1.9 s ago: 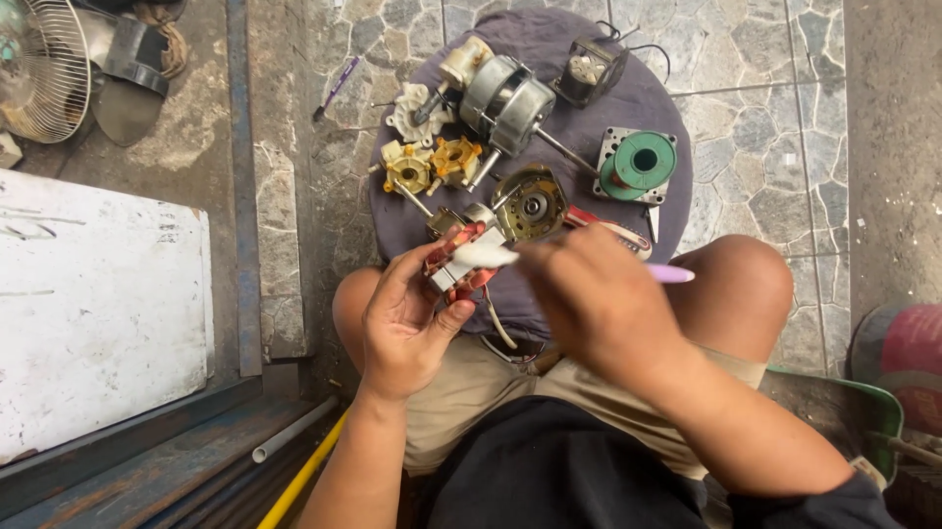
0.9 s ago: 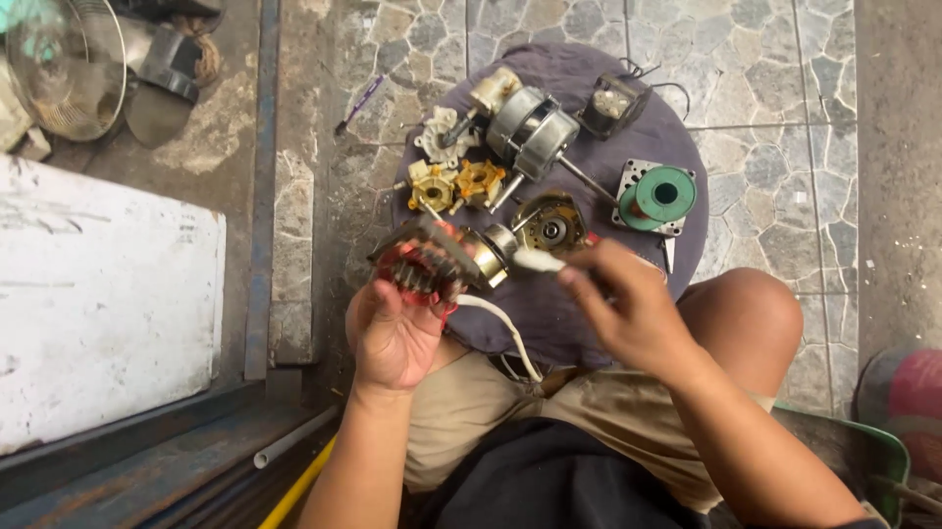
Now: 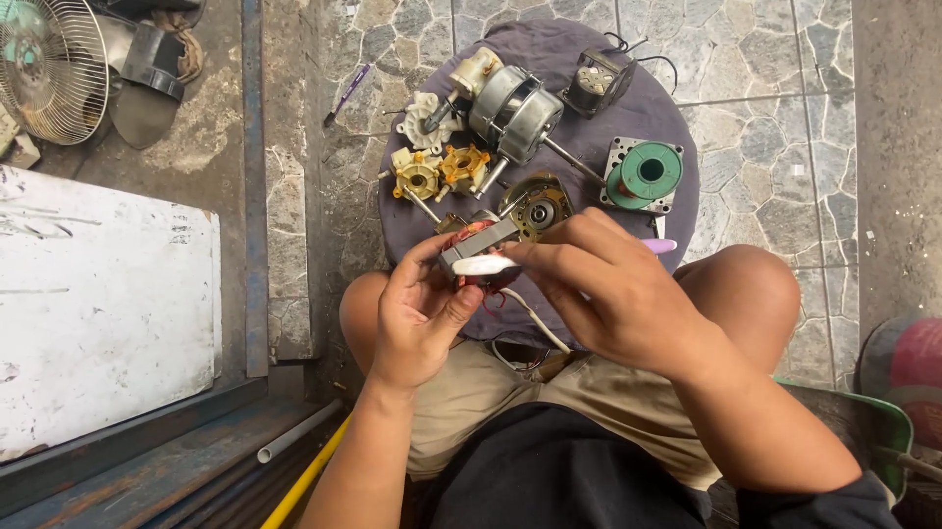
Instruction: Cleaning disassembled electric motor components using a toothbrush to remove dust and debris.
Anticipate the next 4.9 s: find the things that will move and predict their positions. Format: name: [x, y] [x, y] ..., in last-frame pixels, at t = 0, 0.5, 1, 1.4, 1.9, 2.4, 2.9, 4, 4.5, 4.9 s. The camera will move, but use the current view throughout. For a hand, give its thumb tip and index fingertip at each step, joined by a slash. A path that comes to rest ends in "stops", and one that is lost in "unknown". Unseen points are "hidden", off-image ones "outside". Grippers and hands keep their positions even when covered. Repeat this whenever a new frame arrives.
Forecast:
motor stator with copper windings: [480, 254] [479, 257] [499, 280] [495, 260] [487, 257] [482, 246] [496, 249] [484, 254] [484, 252] [485, 267]
white and purple toothbrush: [564, 256] [578, 257] [570, 256] [565, 248] [562, 255] [586, 251] [580, 258] [628, 231] [640, 233] [607, 260]
left hand: [473, 292]/[460, 235] [475, 299]/[457, 241] [479, 300]/[477, 247] [486, 306]/[466, 235] [494, 292]/[460, 231] [484, 283]/[453, 226] [493, 284]/[459, 231] [482, 282]/[474, 249] [459, 276]/[477, 266] [472, 282]/[476, 284]
right hand: [537, 268]/[506, 248] [545, 270]/[516, 251] [513, 296]/[512, 253] [529, 257]/[520, 224] [520, 266]/[517, 223] [548, 249]/[548, 236] [525, 278]/[533, 270] [579, 242]/[592, 236] [591, 253]/[602, 247] [560, 288]/[573, 282]

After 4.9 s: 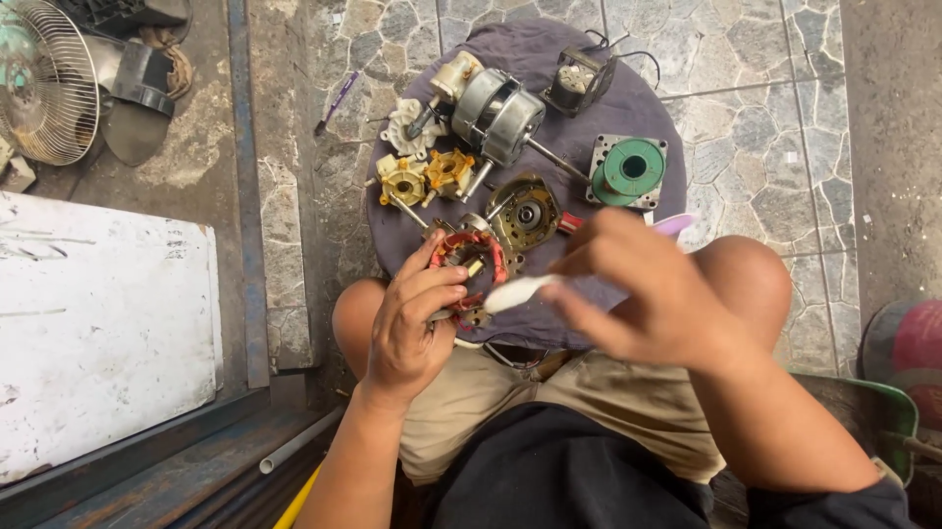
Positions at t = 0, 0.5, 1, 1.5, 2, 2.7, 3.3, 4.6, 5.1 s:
motor stator with copper windings: [469, 272] [508, 292] [497, 271] [477, 272] [475, 271] [478, 267] [485, 293] [471, 291] [474, 293]
white and purple toothbrush: [589, 262] [567, 266] [563, 263] [595, 246] [576, 249] [620, 223] [570, 261] [560, 277] [573, 271]
left hand: [458, 287]/[461, 290] [498, 308]/[516, 313] [493, 313]/[468, 247] [481, 311]/[461, 259] [480, 309]/[450, 263] [486, 306]/[452, 265] [485, 332]/[460, 279] [476, 307]/[453, 260] [481, 311]/[454, 259]
right hand: [543, 291]/[556, 285] [513, 282]/[505, 265] [514, 272]/[505, 233] [573, 233]/[549, 212] [536, 255]/[541, 250] [562, 225]/[579, 225] [508, 320]/[494, 236] [516, 287]/[521, 282] [534, 279]/[541, 274]

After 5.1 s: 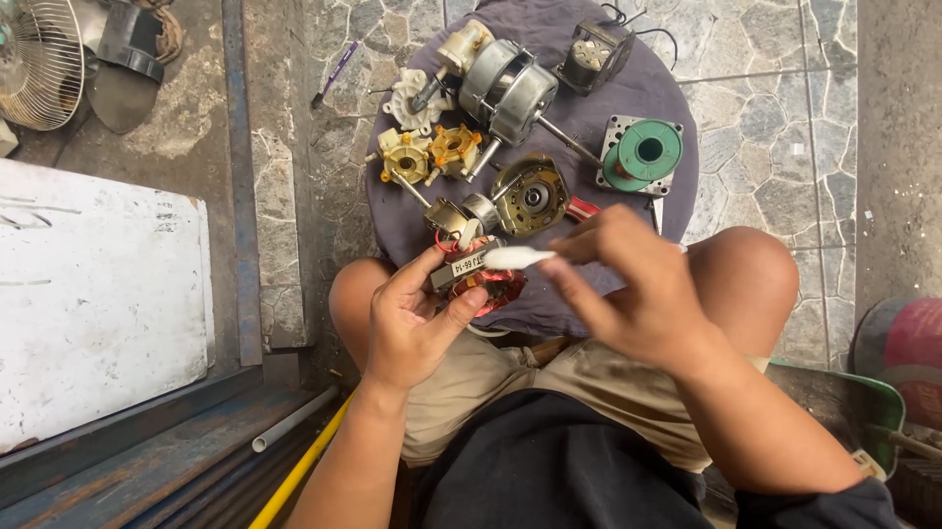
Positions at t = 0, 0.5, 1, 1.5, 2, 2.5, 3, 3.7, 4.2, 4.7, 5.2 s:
motor stator with copper windings: [477, 275] [464, 281] [479, 286] [487, 280] [455, 264] [457, 266] [450, 244] [497, 287] [471, 274] [462, 263] [441, 255]
white and purple toothbrush: [583, 254] [590, 256] [593, 253] [605, 255] [590, 245] [569, 251] [547, 245] [569, 250] [576, 237] [563, 256] [584, 237]
left hand: [484, 294]/[457, 240] [448, 297]/[435, 242] [494, 315]/[465, 258] [505, 306]/[478, 253] [441, 287]/[425, 234] [431, 293]/[423, 233] [409, 267]/[430, 240] [493, 307]/[487, 234] [483, 306]/[461, 243] [458, 299]/[441, 230] [403, 274]/[406, 222]
right hand: [541, 262]/[549, 257] [557, 257]/[569, 255] [550, 266]/[564, 266] [550, 277]/[559, 270] [562, 241]/[566, 236] [532, 248]/[539, 245] [479, 290]/[500, 225] [504, 290]/[498, 243] [545, 250]/[526, 219] [529, 259]/[541, 253] [559, 235]/[563, 231]

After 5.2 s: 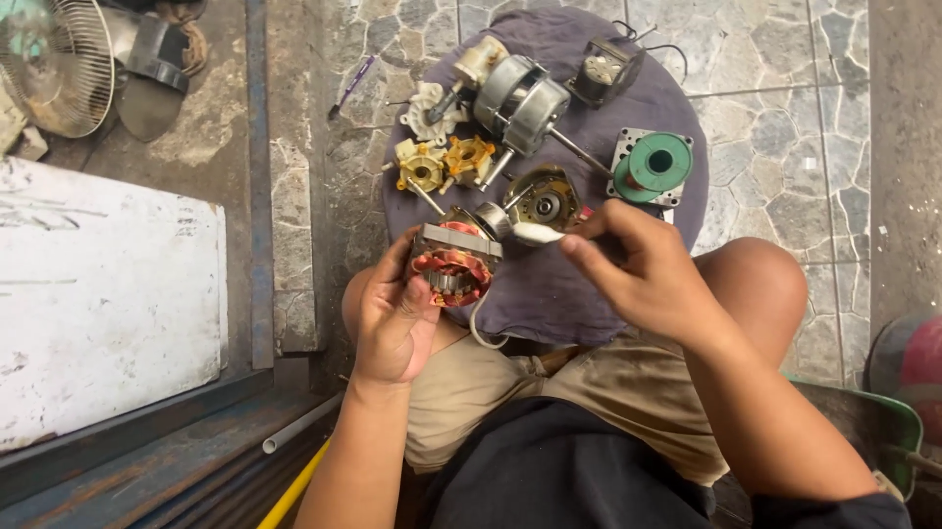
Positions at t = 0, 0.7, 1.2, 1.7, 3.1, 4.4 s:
motor stator with copper windings: [455, 260] [505, 270] [472, 269] [479, 276] [476, 262] [493, 249]
white and purple toothbrush: [595, 245] [573, 230] [587, 240] [585, 215] [581, 225] [646, 234]
left hand: [417, 278]/[421, 228] [459, 276]/[467, 218] [434, 256]/[472, 243] [437, 263]/[475, 254] [434, 263]/[468, 236] [495, 288]/[473, 226]
right hand: [570, 243]/[573, 239] [526, 266]/[544, 254] [550, 227]/[549, 238] [558, 199]/[566, 215] [553, 220]/[544, 198] [606, 229]/[622, 234]

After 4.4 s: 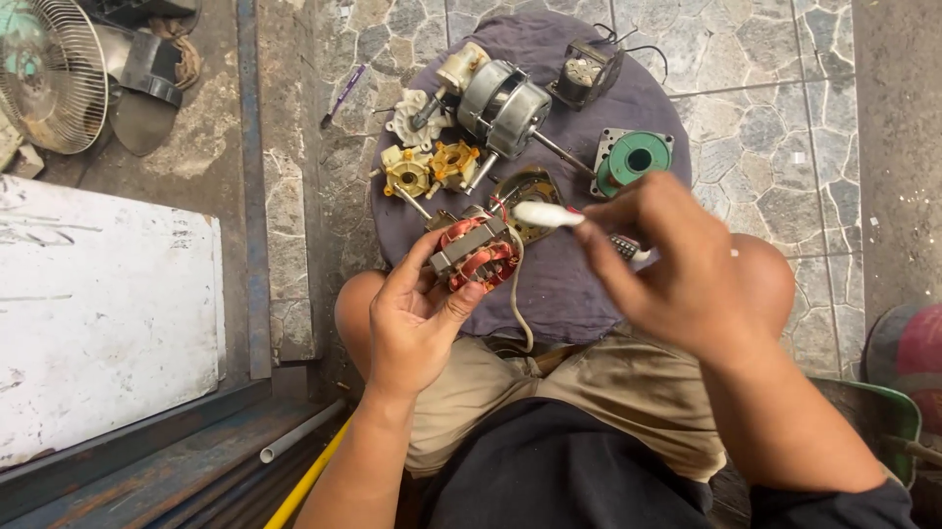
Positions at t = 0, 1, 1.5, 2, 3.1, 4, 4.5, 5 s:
motor stator with copper windings: [475, 251] [489, 246] [486, 248] [468, 265] [476, 266] [460, 256] [471, 247] [501, 222]
white and purple toothbrush: [621, 232] [580, 277] [579, 292] [553, 249] [591, 259] [583, 259] [565, 222] [572, 236]
left hand: [478, 290]/[456, 230] [490, 282]/[465, 235] [472, 279]/[469, 245] [443, 299]/[440, 233] [475, 308]/[452, 241] [425, 241]/[459, 243] [438, 232]/[474, 234] [465, 295]/[464, 220]
right hand: [583, 228]/[598, 233] [516, 292]/[533, 283] [522, 303]/[557, 311] [499, 318]/[492, 227] [531, 270]/[553, 267] [556, 262]/[566, 256] [545, 248]/[550, 195] [549, 217]/[523, 183]

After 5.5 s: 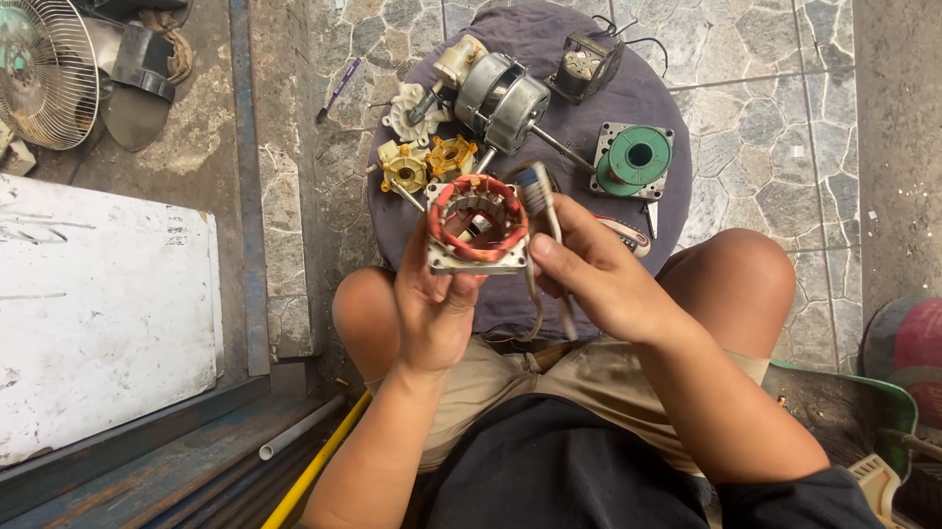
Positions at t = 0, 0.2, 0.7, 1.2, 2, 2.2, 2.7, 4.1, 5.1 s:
motor stator with copper windings: [477, 225] [444, 227] [484, 247] [493, 242] [466, 258] [470, 270] [464, 263] [479, 277] [480, 288]
white and purple toothbrush: [555, 244] [599, 248] [581, 274] [577, 273] [601, 234] [551, 249] [556, 279] [611, 261] [613, 259]
left hand: [470, 268]/[441, 189] [419, 265]/[430, 193] [467, 296]/[450, 216] [501, 301]/[447, 213] [441, 308]/[459, 221] [424, 296]/[468, 221] [446, 269]/[450, 222] [488, 306]/[489, 276] [458, 303]/[483, 300]
right hand: [537, 249]/[503, 215] [577, 232]/[542, 210] [533, 289]/[550, 285] [519, 278]/[542, 277] [556, 275]/[547, 206] [504, 283]/[490, 222] [494, 302]/[506, 242] [560, 301]/[577, 292] [570, 291]/[587, 282]

